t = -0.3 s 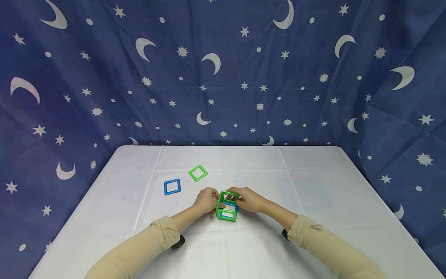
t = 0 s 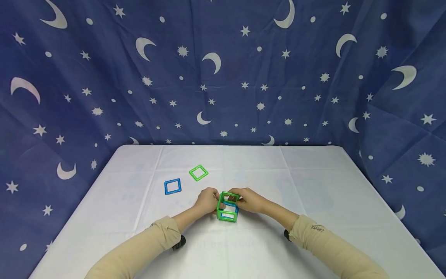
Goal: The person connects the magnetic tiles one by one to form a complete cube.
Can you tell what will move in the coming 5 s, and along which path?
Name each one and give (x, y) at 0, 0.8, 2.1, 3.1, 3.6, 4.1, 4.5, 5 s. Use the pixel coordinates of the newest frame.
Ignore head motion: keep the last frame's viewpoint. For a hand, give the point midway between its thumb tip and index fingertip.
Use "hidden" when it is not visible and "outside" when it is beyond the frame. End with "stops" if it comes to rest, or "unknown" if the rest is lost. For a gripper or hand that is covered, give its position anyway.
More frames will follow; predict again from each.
green square magnetic tile: (199, 173) (199, 173) (199, 173) (199, 173) (199, 173) (198, 172) (206, 173) (223, 174)
right hand: (230, 199) (229, 200) (228, 201) (229, 181) (216, 178) (211, 175) (218, 176) (235, 179)

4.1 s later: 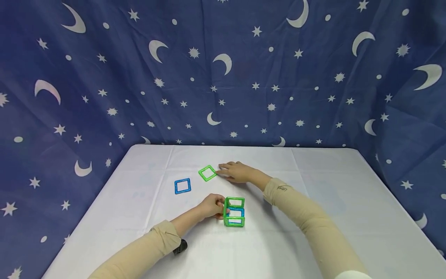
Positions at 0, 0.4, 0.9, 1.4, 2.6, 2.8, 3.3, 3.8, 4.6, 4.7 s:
green square magnetic tile: (208, 173) (215, 174) (232, 175) (242, 176) (242, 175) (241, 176) (242, 176) (243, 176) (249, 178) (249, 178)
right hand: (220, 175) (227, 177) (244, 181) (260, 183) (240, 175) (240, 177) (242, 178) (242, 177) (247, 179) (248, 179)

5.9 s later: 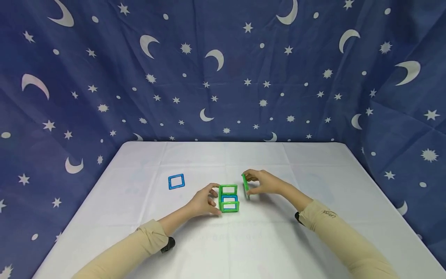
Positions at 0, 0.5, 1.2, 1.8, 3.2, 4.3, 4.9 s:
green square magnetic tile: (246, 187) (244, 193) (241, 197) (241, 197) (240, 197) (240, 198) (237, 205)
right hand: (244, 185) (242, 193) (238, 198) stops

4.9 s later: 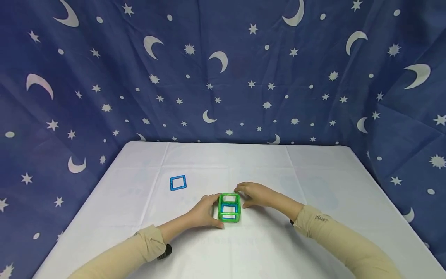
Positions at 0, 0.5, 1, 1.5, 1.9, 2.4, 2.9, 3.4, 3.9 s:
blue square magnetic tile: (178, 183) (178, 183) (178, 183) (178, 183) (182, 181) (194, 178) (212, 177) (231, 177) (238, 177)
right hand: (238, 200) (229, 189) (208, 182) (190, 182) (191, 182) (203, 180) (222, 180) (240, 180) (247, 181)

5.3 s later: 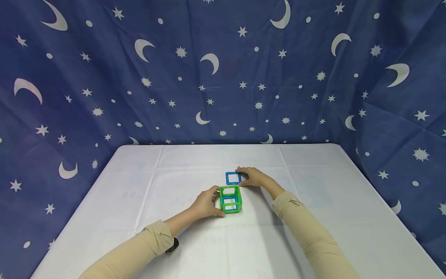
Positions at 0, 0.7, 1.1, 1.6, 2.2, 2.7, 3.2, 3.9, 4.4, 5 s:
blue square magnetic tile: (233, 178) (234, 178) (234, 178) (234, 178) (236, 177) (239, 178) (238, 177) (235, 175) (233, 182) (230, 192)
right hand: (237, 177) (236, 177) (236, 177) (237, 177) (239, 177) (242, 179) (241, 178) (238, 176) (236, 184) (233, 193)

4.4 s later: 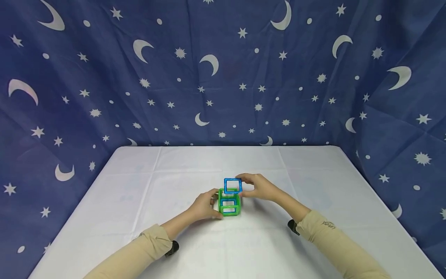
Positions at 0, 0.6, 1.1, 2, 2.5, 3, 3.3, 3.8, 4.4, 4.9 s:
blue square magnetic tile: (233, 185) (230, 195) stops
right hand: (235, 187) (232, 195) (231, 196) (233, 198) (233, 198) (238, 195) (237, 197) (239, 193) (233, 197) (240, 200)

